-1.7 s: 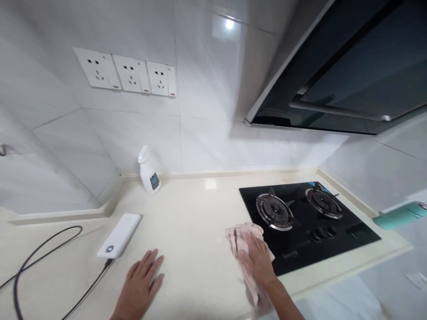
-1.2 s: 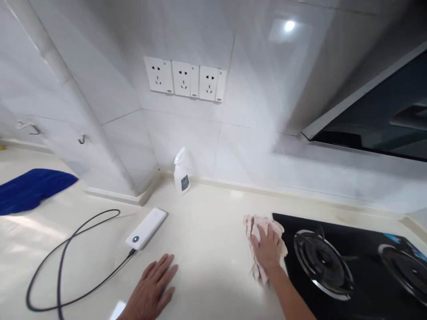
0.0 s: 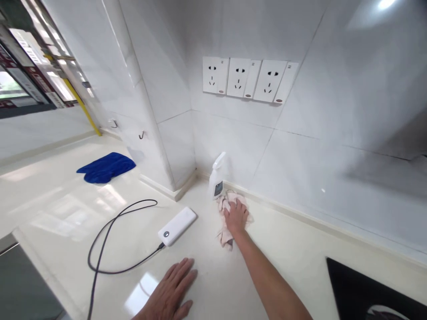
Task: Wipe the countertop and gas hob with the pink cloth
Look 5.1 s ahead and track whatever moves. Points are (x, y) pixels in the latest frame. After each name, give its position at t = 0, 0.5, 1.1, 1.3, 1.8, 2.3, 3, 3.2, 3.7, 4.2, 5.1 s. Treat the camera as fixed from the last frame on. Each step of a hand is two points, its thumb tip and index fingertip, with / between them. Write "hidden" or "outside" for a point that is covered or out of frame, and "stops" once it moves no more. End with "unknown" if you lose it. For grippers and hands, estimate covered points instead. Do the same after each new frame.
pink cloth: (231, 216) (209, 204) (208, 213) (242, 217) (269, 238) (257, 252) outside outside (177, 307) outside outside
white spray bottle: (216, 179) (201, 166) stops
left hand: (188, 299)/(196, 272) (186, 302)/(195, 274) (187, 300)/(194, 271) (187, 297)/(194, 270) (189, 289)/(196, 266) (187, 284)/(194, 262) (191, 285)/(197, 266) (192, 286)/(198, 266) (169, 301)/(179, 275) outside/(164, 316) outside/(185, 305)
right hand: (226, 209)/(229, 204) (202, 198)/(203, 193) (203, 214)/(202, 208) (243, 219)/(241, 211) (258, 249)/(260, 241) (259, 271)/(258, 259) outside outside outside/(154, 307) outside outside

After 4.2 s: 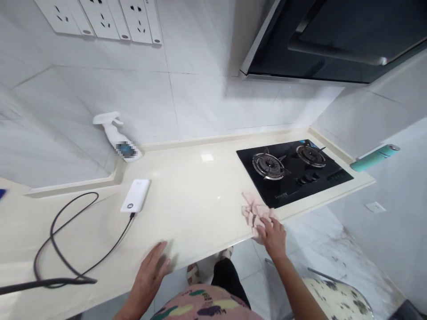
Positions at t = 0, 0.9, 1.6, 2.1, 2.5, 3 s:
pink cloth: (257, 215) (244, 216) (292, 188) (228, 212) (292, 203) (236, 224)
left hand: (166, 262)/(166, 244) (175, 240)/(176, 228) (172, 240)/(169, 232) (173, 238)/(169, 231) (174, 237)/(171, 230) (177, 241)/(174, 231)
right hand: (259, 225)/(260, 219) (249, 231)/(246, 222) (287, 183)/(291, 181) (230, 233)/(225, 222) (299, 213)/(294, 206) (233, 239)/(232, 226)

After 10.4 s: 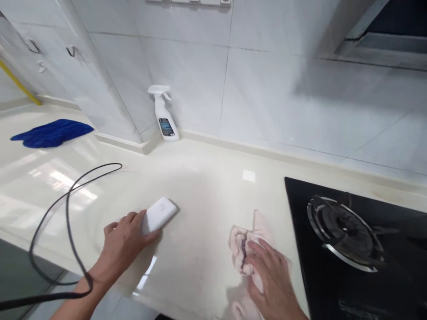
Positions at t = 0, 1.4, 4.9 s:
pink cloth: (250, 258) (184, 291) outside
white power bank: (157, 216) (151, 243) (151, 243)
left hand: (155, 227)/(147, 215) outside unknown
right hand: (256, 277)/(246, 264) outside/(142, 312) outside

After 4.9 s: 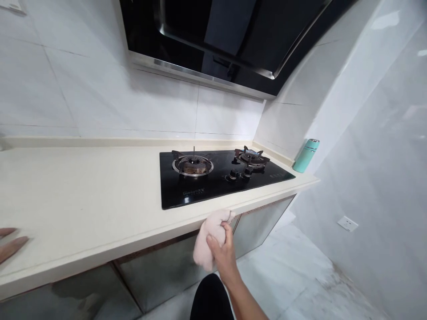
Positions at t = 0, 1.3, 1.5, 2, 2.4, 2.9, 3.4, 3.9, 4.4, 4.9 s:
pink cloth: (210, 238) (186, 218) (147, 225) (149, 251) (125, 272) (126, 311) outside (166, 270) outside outside
right hand: (209, 236)/(218, 221) (184, 213)/(187, 210) (157, 208)/(158, 202) (171, 244)/(184, 226) (174, 223)/(184, 222) (160, 240)/(168, 236) (91, 219)/(113, 217) (191, 184)/(187, 176) outside (197, 276)/(195, 278)

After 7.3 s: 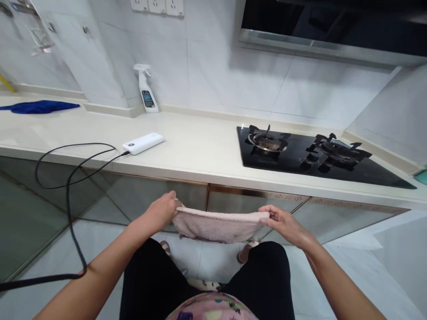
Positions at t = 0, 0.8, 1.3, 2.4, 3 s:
pink cloth: (219, 226) (217, 140) (214, 145) (212, 166) (190, 156)
left hand: (177, 209)/(180, 213) (176, 83)/(174, 86) (183, 100)/(180, 103) (174, 149)/(171, 152) (162, 145)/(166, 153)
right hand: (261, 218)/(258, 213) (271, 86)/(276, 84) (251, 107)/(254, 107) (244, 155)/(251, 158) (194, 129)/(198, 127)

